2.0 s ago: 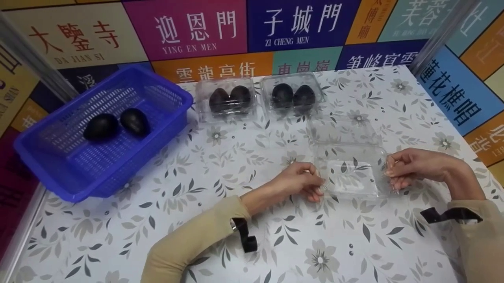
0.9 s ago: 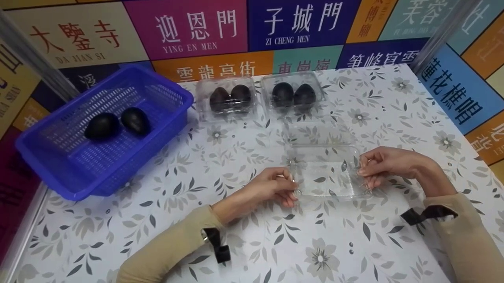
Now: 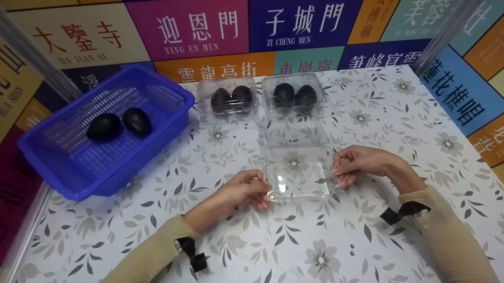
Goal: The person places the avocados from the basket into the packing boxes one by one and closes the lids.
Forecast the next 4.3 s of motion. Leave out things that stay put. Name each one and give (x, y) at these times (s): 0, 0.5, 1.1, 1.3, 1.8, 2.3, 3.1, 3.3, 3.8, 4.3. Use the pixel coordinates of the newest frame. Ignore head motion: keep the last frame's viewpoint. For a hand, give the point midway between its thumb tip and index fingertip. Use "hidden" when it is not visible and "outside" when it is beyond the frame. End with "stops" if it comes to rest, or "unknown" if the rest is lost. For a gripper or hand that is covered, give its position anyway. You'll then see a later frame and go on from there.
clear plastic clamshell box: (297, 161) (285, 160) (269, 161) (267, 161) stops
left hand: (273, 184) (261, 184) (245, 185) (241, 185) (241, 185) (242, 185) (227, 159) (221, 153) (202, 134) (175, 117)
right hand: (341, 170) (328, 168) (311, 167) stops

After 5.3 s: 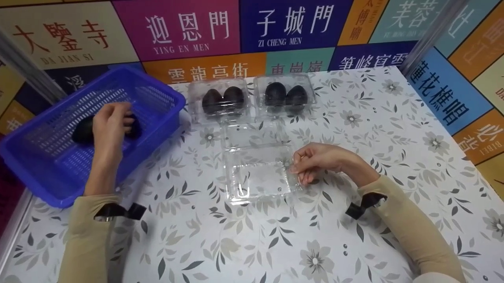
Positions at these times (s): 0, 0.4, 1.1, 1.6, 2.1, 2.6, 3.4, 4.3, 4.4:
dark avocado: (133, 127) (133, 127) (133, 127) (133, 127) (130, 123) (131, 127) (130, 131) (136, 115) (136, 113)
left hand: (136, 100) (130, 96) (126, 91) (131, 96) (134, 110) (141, 118) (144, 124) (146, 105) (146, 102)

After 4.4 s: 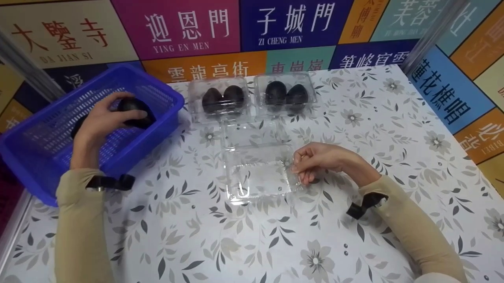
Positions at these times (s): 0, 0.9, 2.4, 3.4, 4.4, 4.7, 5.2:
dark avocado: (135, 112) (143, 106) (160, 113) (201, 131) (241, 155) (249, 161) (257, 172)
left hand: (146, 101) (149, 93) (165, 100) (209, 119) (252, 145) (260, 152) (269, 163)

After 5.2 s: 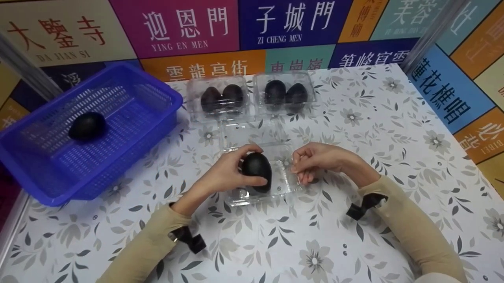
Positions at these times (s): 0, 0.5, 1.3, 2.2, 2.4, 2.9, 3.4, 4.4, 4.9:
dark avocado: (256, 172) (259, 174) (275, 174) stops
left hand: (268, 163) (273, 164) (276, 169) (274, 172) (274, 172) (270, 168) (268, 165) (250, 150) (222, 133)

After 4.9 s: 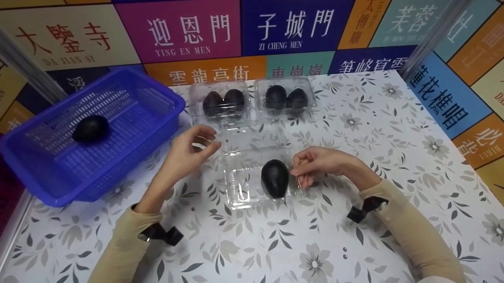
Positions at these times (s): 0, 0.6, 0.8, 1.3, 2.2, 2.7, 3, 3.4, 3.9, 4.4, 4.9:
left hand: (223, 137) (198, 127) (188, 125) (169, 120) (134, 107) (116, 98) (104, 91) (90, 84) (82, 85) (82, 96) (87, 104)

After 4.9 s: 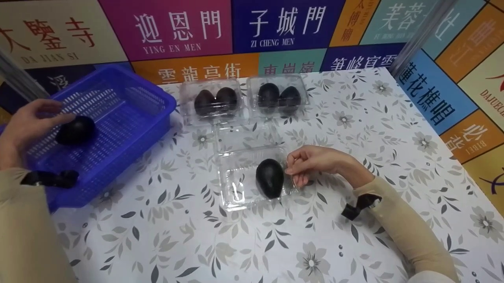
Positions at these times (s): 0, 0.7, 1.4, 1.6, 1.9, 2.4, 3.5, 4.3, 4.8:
dark avocado: (76, 130) (78, 130) (84, 136) (85, 136) (86, 136) (83, 130) (80, 104) (100, 102) (115, 106)
left hand: (71, 104) (81, 113) (91, 126) (92, 126) (94, 126) (90, 119) (81, 90) (98, 88) (112, 93)

